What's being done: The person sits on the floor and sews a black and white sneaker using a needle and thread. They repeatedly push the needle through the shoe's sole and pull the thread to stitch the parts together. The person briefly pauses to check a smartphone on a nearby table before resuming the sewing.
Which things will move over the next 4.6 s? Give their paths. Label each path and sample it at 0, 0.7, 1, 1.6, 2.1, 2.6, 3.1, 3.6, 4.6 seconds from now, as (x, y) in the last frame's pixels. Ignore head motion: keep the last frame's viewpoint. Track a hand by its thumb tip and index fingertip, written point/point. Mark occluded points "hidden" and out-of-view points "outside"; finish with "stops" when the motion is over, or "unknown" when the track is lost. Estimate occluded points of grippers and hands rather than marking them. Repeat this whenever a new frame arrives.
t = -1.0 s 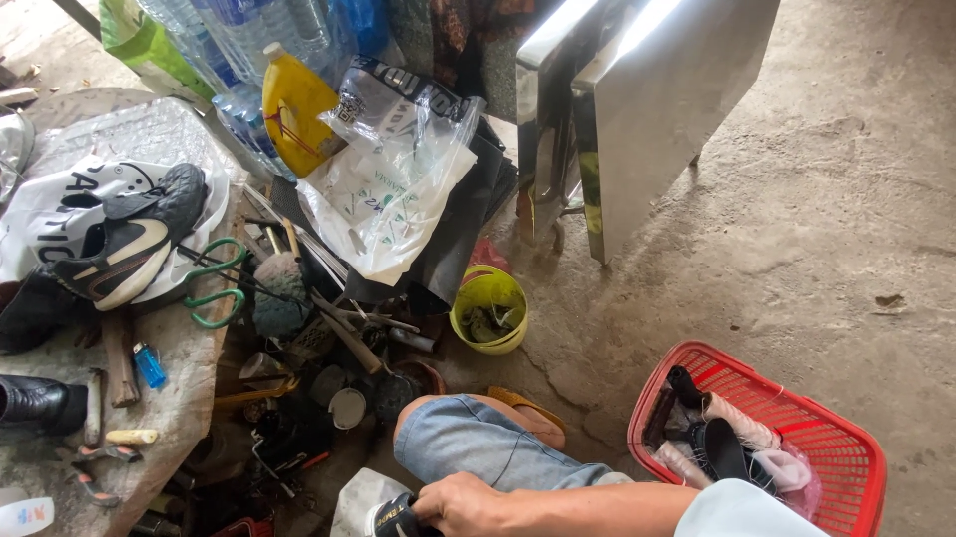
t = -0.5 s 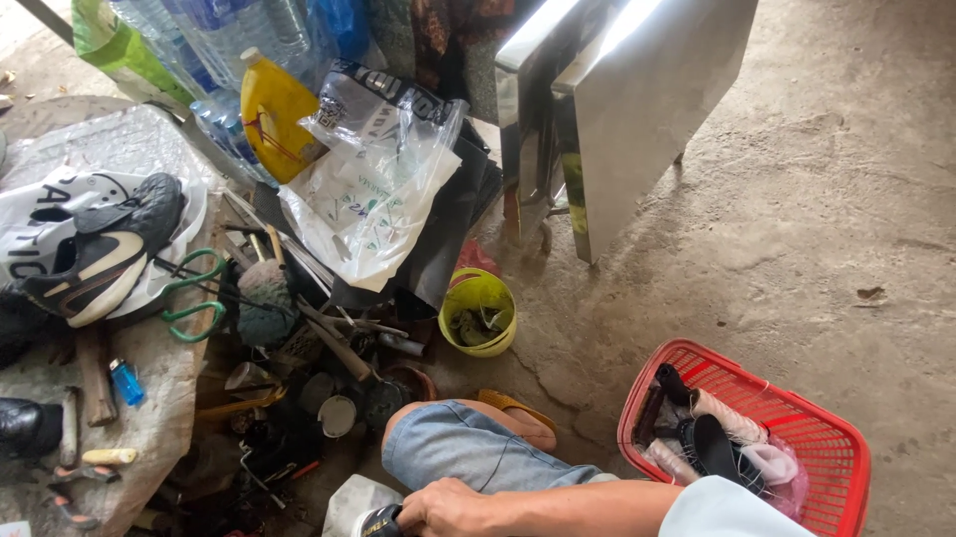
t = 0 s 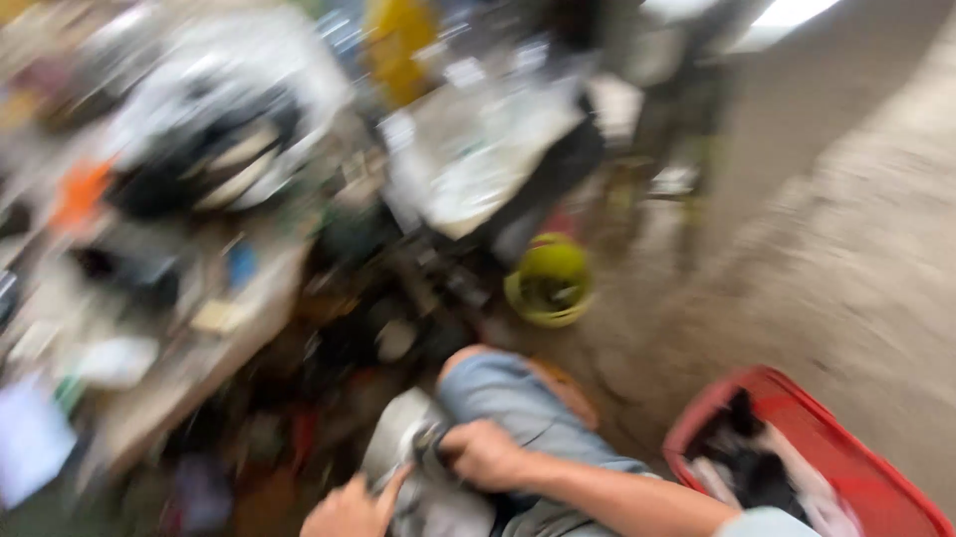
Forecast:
black and white sneaker: (432, 450) (452, 446) (458, 444) (436, 434) (453, 446) stops
smartphone with lit screen: (27, 440) (27, 440) (27, 440) (27, 440) (27, 440) (27, 440) (27, 440) (27, 440) (1, 438)
left hand: (407, 476)/(366, 507) (421, 469)/(415, 499) (388, 476)/(405, 485) (447, 445)/(446, 440) (275, 456)/(282, 447) (29, 518)/(34, 465) (39, 502)/(37, 453) outside (48, 448)/outside
right hand: (463, 468)/(460, 466) (494, 446)/(498, 446) (490, 442)/(480, 441) (487, 499)/(477, 446) (483, 451)/(499, 448) (482, 448)/(497, 442) (482, 449)/(495, 442) (480, 449)/(493, 443) (475, 446)/(490, 442)

